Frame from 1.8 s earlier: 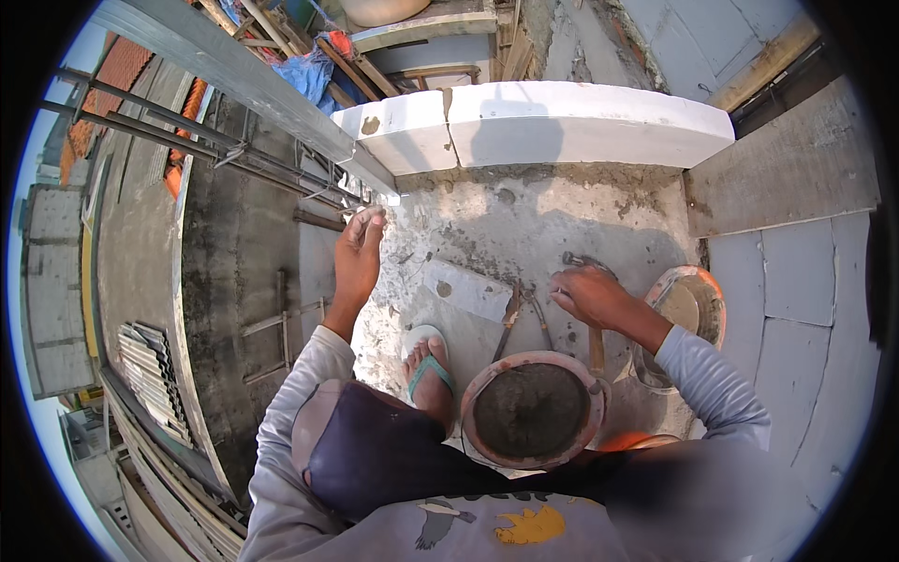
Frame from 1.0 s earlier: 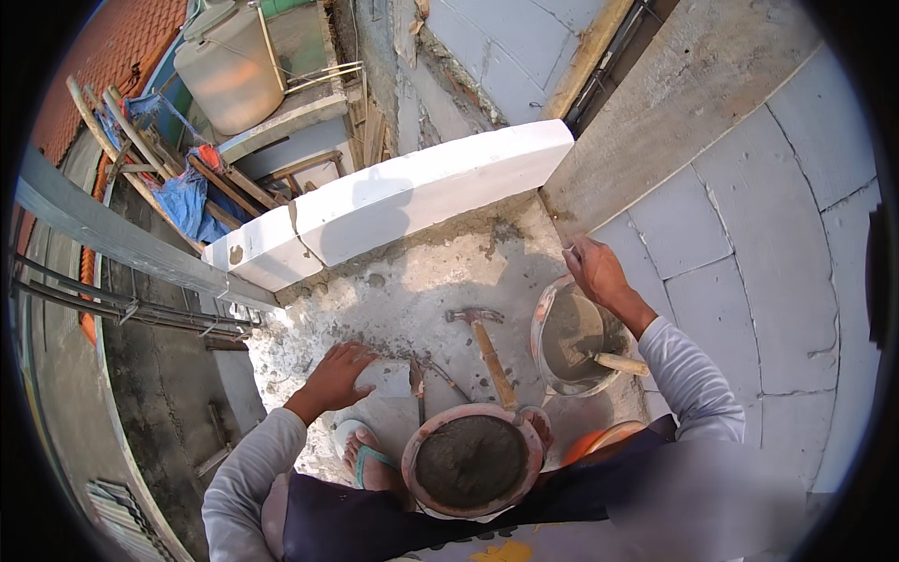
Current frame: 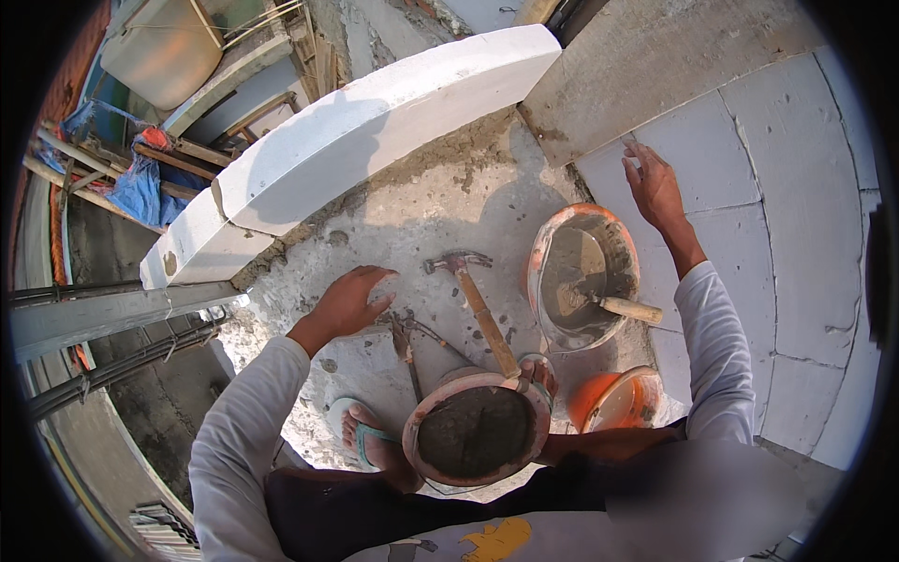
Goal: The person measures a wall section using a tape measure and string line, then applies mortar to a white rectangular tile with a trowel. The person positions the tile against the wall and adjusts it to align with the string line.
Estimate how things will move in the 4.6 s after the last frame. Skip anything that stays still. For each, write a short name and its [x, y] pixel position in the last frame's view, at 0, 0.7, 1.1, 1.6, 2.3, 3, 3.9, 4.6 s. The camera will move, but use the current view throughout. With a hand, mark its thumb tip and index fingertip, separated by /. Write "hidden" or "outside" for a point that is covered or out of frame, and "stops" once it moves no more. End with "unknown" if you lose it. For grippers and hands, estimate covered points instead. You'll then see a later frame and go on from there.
left hand: [392, 297]/[394, 275] [507, 113]/[501, 98] [552, 56]/[550, 46] [556, 56]/[552, 47] [557, 45]/[550, 44] [589, 16]/[581, 13] [596, 2]/[588, 6] outside/[594, 1]
right hand: [628, 160]/[627, 146] [632, 148]/[621, 148] [650, 158]/[641, 150] [655, 151]/[642, 145] [669, 138]/[655, 133] [711, 124]/[693, 120] [715, 116]/[695, 110] [741, 111]/[723, 100]

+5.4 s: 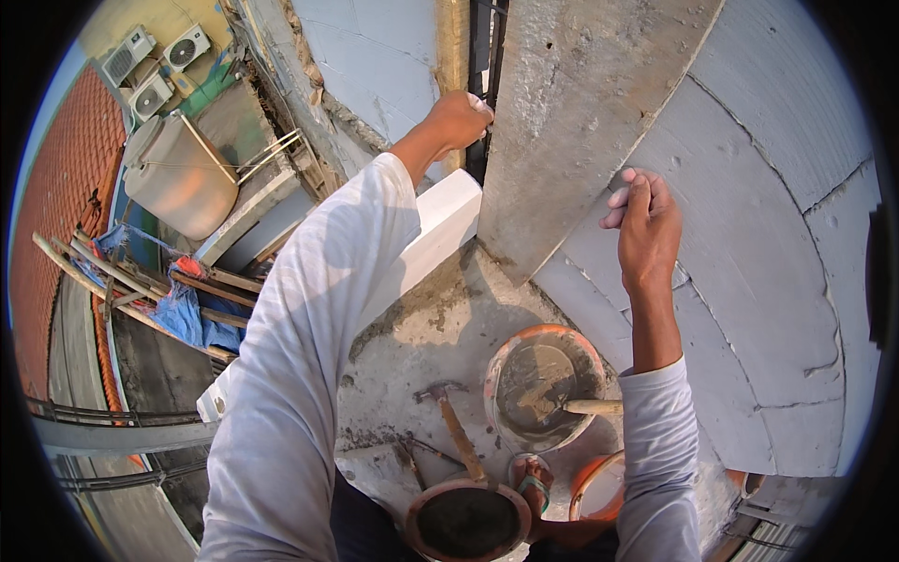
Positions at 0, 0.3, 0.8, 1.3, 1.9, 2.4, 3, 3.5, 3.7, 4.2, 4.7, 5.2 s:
thin white string line: hidden hidden hidden [343, 282] [301, 330] [290, 342] [244, 376] [244, 377] [257, 355] [263, 351] [270, 348] [263, 351]
left hand: [493, 118]/[488, 123] [486, 109]/[484, 116] [494, 108]/[491, 114] [490, 120]/[483, 122] [258, 453]/[264, 453] [233, 454]/[232, 447] [186, 485]/[188, 478] [193, 488]/[195, 476] [196, 471]/[198, 458] [233, 489]/[222, 480] [210, 464]/[205, 449] [206, 470]/[213, 462]
right hand: [639, 182]/[620, 181] [644, 177]/[623, 179] [652, 171]/[631, 171] [646, 176]/[632, 171] [379, 368]/[384, 370] [206, 405]/[203, 401] [201, 464]/[195, 458] [187, 458]/[180, 452] [183, 451]/[182, 446] [217, 456]/[222, 461] [211, 442]/[219, 442] [212, 476]/[217, 475]

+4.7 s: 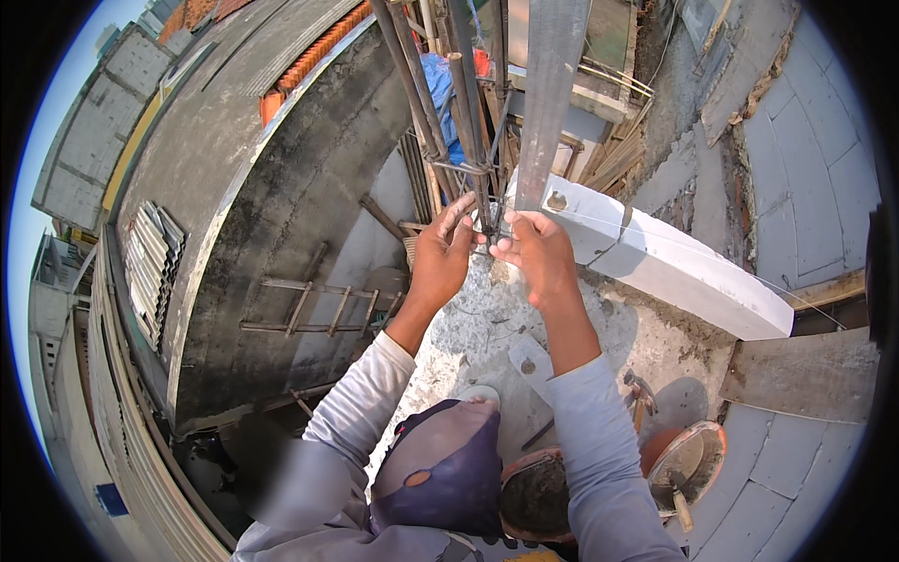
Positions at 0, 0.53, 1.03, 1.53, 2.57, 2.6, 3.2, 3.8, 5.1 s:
left hand: [468, 217]/[475, 199] [455, 214]/[471, 219] [451, 185]/[472, 198] [454, 181]/[465, 203] [424, 200]/[437, 188] [407, 206]/[420, 192] [349, 312]/[362, 336] [362, 285]/[353, 282] [291, 216]/[315, 208]
right hand: [517, 211]/[505, 216] [472, 232]/[466, 235] [494, 202]/[484, 190] [490, 198]/[481, 204] [505, 225]/[509, 221] [502, 227]/[506, 222] [482, 259]/[488, 251] [498, 226]/[491, 204] [596, 193]/[581, 188]

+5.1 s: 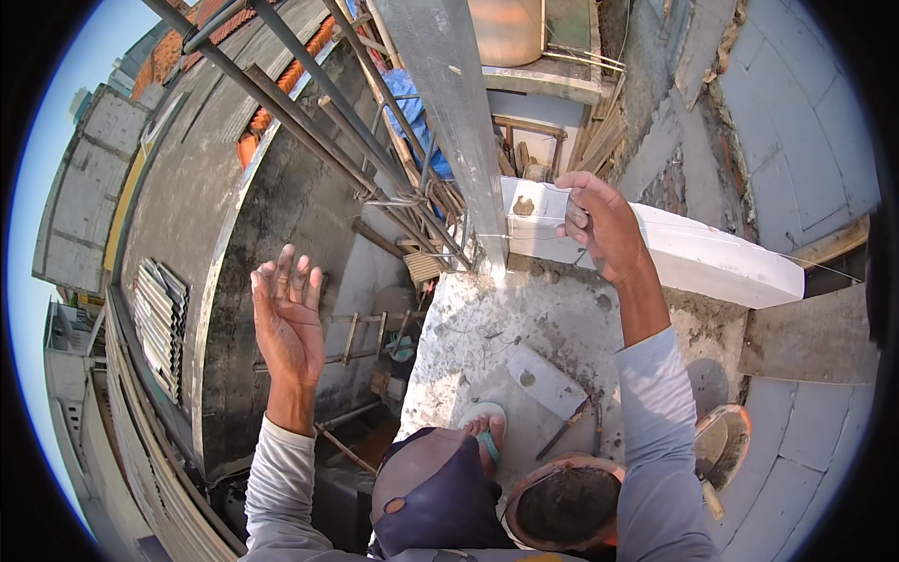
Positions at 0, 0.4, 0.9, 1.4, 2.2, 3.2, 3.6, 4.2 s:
thin white string line: [660, 225] [664, 231] [683, 211] [694, 163] [730, 180] [710, 179] [706, 178] [717, 182]
left hand: [254, 277]/[276, 265] [441, 288]/[471, 295] [431, 237]/[447, 227] [413, 205]/[428, 178] [390, 231]/[411, 205] [488, 195]/[513, 184] [447, 196]/[428, 161] [410, 141]/[388, 86]
right hand: [562, 194]/[547, 190] [622, 260]/[627, 271] [578, 317]/[574, 285] [527, 118]/[539, 116] [549, 138]/[548, 113] [628, 233]/[590, 219] [619, 53]/[583, 63] [436, 11]/[424, 77]

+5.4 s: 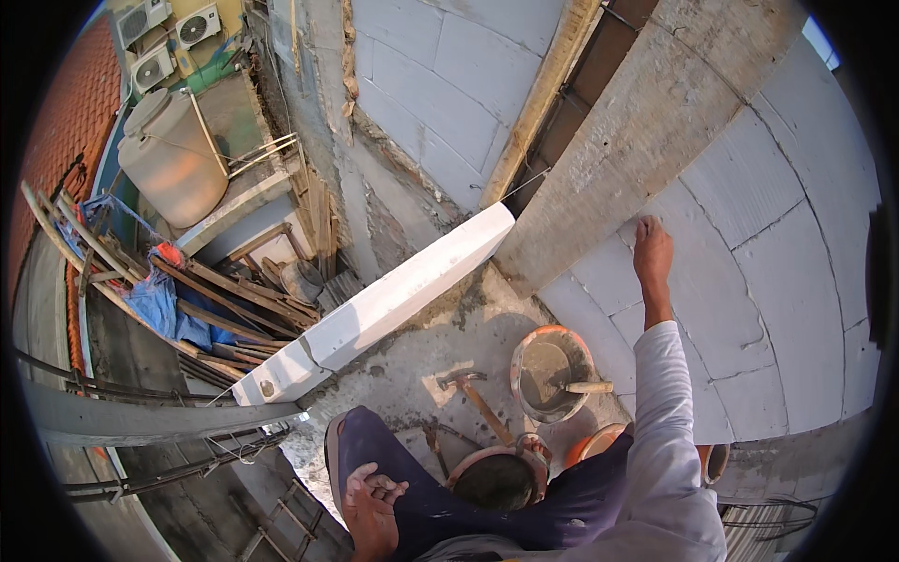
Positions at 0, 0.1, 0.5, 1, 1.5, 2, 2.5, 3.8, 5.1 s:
thin white string line: [379, 274] [379, 274] [383, 261] [382, 247] [362, 257] [524, 152] [468, 198] [327, 262] [354, 274]
left hand: [351, 482]/[364, 468] [438, 472]/[444, 449] [536, 193]/[533, 167] [549, 150]/[539, 155] [540, 138]/[537, 144] [543, 146]/[539, 151] [525, 149]/[517, 152] [237, 474]/[220, 464] [206, 453]/[197, 444]
right hand: [639, 224]/[644, 223] [639, 219]/[643, 219] [641, 220]/[646, 219] [644, 223]/[649, 224] [638, 226]/[643, 221] [643, 248]/[646, 242] [614, 212]/[614, 216] [207, 355]/[213, 357] [190, 374]/[194, 394]

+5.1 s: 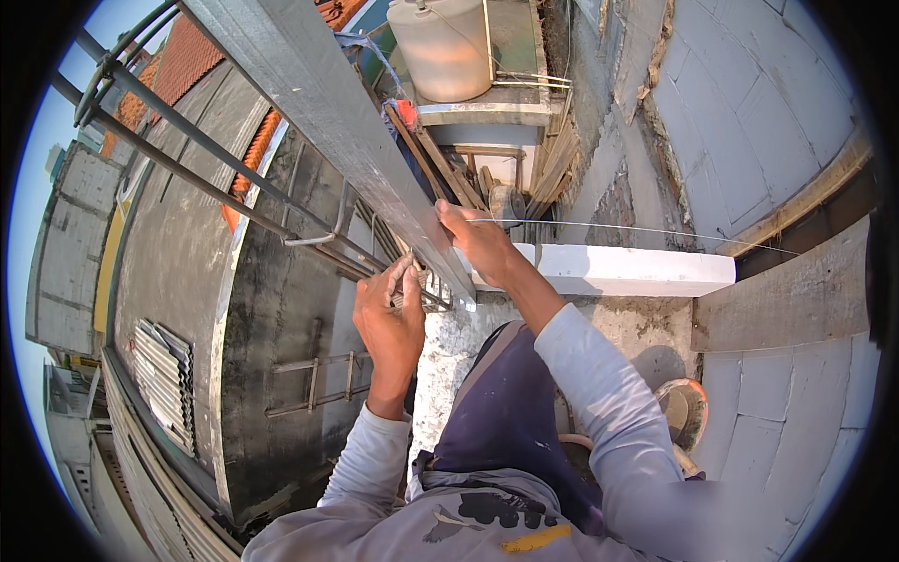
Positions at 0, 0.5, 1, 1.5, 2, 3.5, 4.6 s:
thin white string line: [611, 226] [626, 231] [607, 237] [545, 236] [540, 235] [605, 236] [643, 233]
left hand: [408, 272]/[403, 260] [406, 283]/[406, 278] [428, 282]/[432, 275] [318, 242]/[332, 230] [362, 217]/[373, 214] [353, 272]/[337, 269] [334, 252]/[331, 244]
right hand: [441, 204]/[423, 222] [431, 211]/[433, 225] [523, 284]/[523, 289] [418, 138]/[422, 128] [395, 172]/[381, 144] [352, 279]/[357, 262] [603, 246]/[614, 224]

